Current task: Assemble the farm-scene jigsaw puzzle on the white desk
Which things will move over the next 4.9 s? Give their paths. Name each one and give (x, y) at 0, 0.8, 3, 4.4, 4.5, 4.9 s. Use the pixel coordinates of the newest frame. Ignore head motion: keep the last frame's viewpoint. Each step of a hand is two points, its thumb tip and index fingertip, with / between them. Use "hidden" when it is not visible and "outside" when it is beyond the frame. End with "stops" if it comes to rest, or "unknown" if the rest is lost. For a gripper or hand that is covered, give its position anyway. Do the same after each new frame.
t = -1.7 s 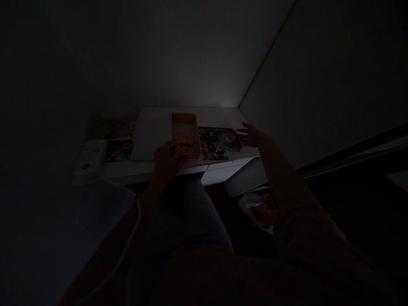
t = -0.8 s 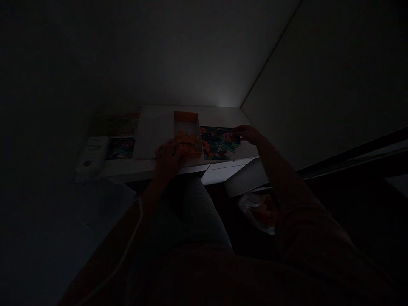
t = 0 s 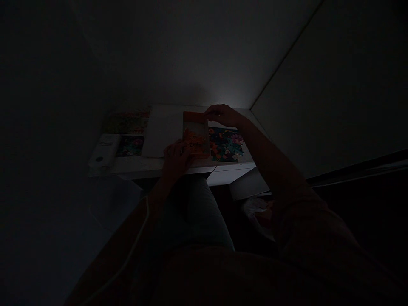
large dark floral puzzle section: (234, 138) hidden (236, 102) hidden hidden hidden
teal puzzle section: (231, 153) (231, 153) (231, 153) (236, 142) stops

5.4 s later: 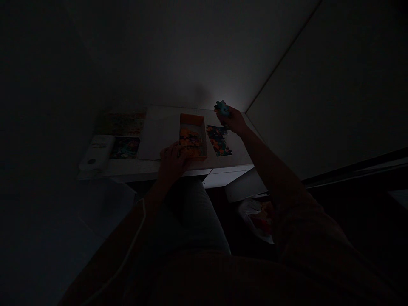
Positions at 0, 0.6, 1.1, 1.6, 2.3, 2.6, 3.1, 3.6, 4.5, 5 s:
small dark puzzle section: (219, 132) (219, 132) (219, 132) (219, 132) (219, 133) (219, 133) (221, 124) hidden hidden hidden

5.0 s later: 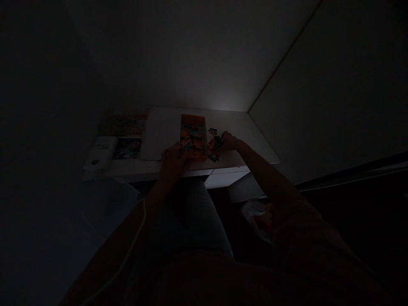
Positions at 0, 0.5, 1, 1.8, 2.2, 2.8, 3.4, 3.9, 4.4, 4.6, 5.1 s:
teal and orange puzzle section: (216, 144) (216, 144) (215, 143) (215, 140) (215, 138) (194, 136) hidden hidden hidden hidden hidden
small green puzzle section: (214, 156) (214, 156) (214, 156) (214, 156) (214, 156) (214, 156) (214, 156) (214, 156) (216, 156) (218, 161) (221, 164)
right hand: (213, 156)/(220, 137) (213, 155)/(220, 139) (212, 154)/(214, 136) (211, 152)/(210, 133) (209, 146)/(210, 140) (201, 117)/(205, 121) (209, 127)/(218, 124) (210, 137)/(210, 134) (214, 171)/(213, 151) (215, 169)/(212, 158) (220, 166)/(214, 164)

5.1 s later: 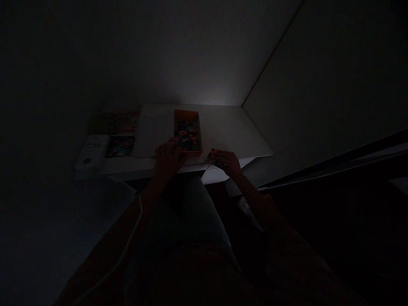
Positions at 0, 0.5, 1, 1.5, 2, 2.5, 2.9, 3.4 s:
orange puzzle box: (187, 133) (187, 133) (187, 133) (187, 133) (187, 133) (187, 133) (187, 133) (198, 132)
small green puzzle section: (214, 156) (219, 152) (214, 127) hidden hidden hidden hidden hidden
pink and dark puzzle piece: hidden hidden (214, 154) (214, 154) (216, 155) (193, 125) hidden hidden
right hand: (216, 161)/(210, 159) (216, 152)/(215, 151) (215, 126)/(213, 129) (190, 133)/(194, 116) (217, 157)/(212, 156) (194, 127)/(190, 124) (199, 142)/(204, 143) (212, 138)/(211, 143)

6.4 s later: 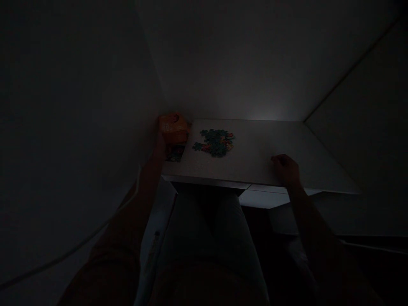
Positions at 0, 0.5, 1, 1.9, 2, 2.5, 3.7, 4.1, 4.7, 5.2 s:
pale yellow and red puzzle piece: hidden hidden hidden (233, 134) (234, 134) (240, 132) (226, 157) stops
red striped puzzle piece: hidden hidden hidden hidden hidden hidden (240, 133) (231, 146) (228, 157) (228, 157)
pink patterned puzzle piece: hidden hidden hidden hidden hidden hidden hidden hidden (227, 133) (231, 157)
right hand: (272, 158)/(272, 161) (268, 157)/(271, 162) (265, 158)/(268, 163) (233, 142)/(238, 136) (234, 140)/(237, 136) (240, 139)/(242, 133) (240, 140)/(243, 134) (234, 145)/(233, 145) (233, 140)/(234, 141) (235, 140)/(236, 142)

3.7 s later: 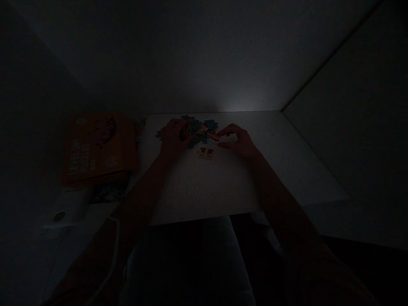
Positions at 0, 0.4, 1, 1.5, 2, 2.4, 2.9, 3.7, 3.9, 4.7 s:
red striped puzzle piece: (214, 136) (204, 155) (202, 172) (202, 172) (202, 172) hidden hidden hidden hidden hidden
pink patterned puzzle piece: hidden hidden (196, 139) (205, 176) stops
yellow and red puzzle piece: hidden hidden hidden hidden hidden (202, 140) (207, 147) (204, 155) (202, 164) (202, 164)
left hand: (195, 136)/(189, 122) (195, 131)/(187, 118) (208, 150)/(199, 126) (196, 137)/(183, 127) unknown
right hand: (215, 145)/(217, 136) (207, 153)/(206, 151) (205, 150)/(206, 148) (207, 148)/(209, 148) (209, 142)/(212, 143) (207, 143)/(209, 145) (209, 143)/(212, 148) (209, 142)/(213, 146) (210, 140)/(213, 143) (209, 140)/(209, 138)

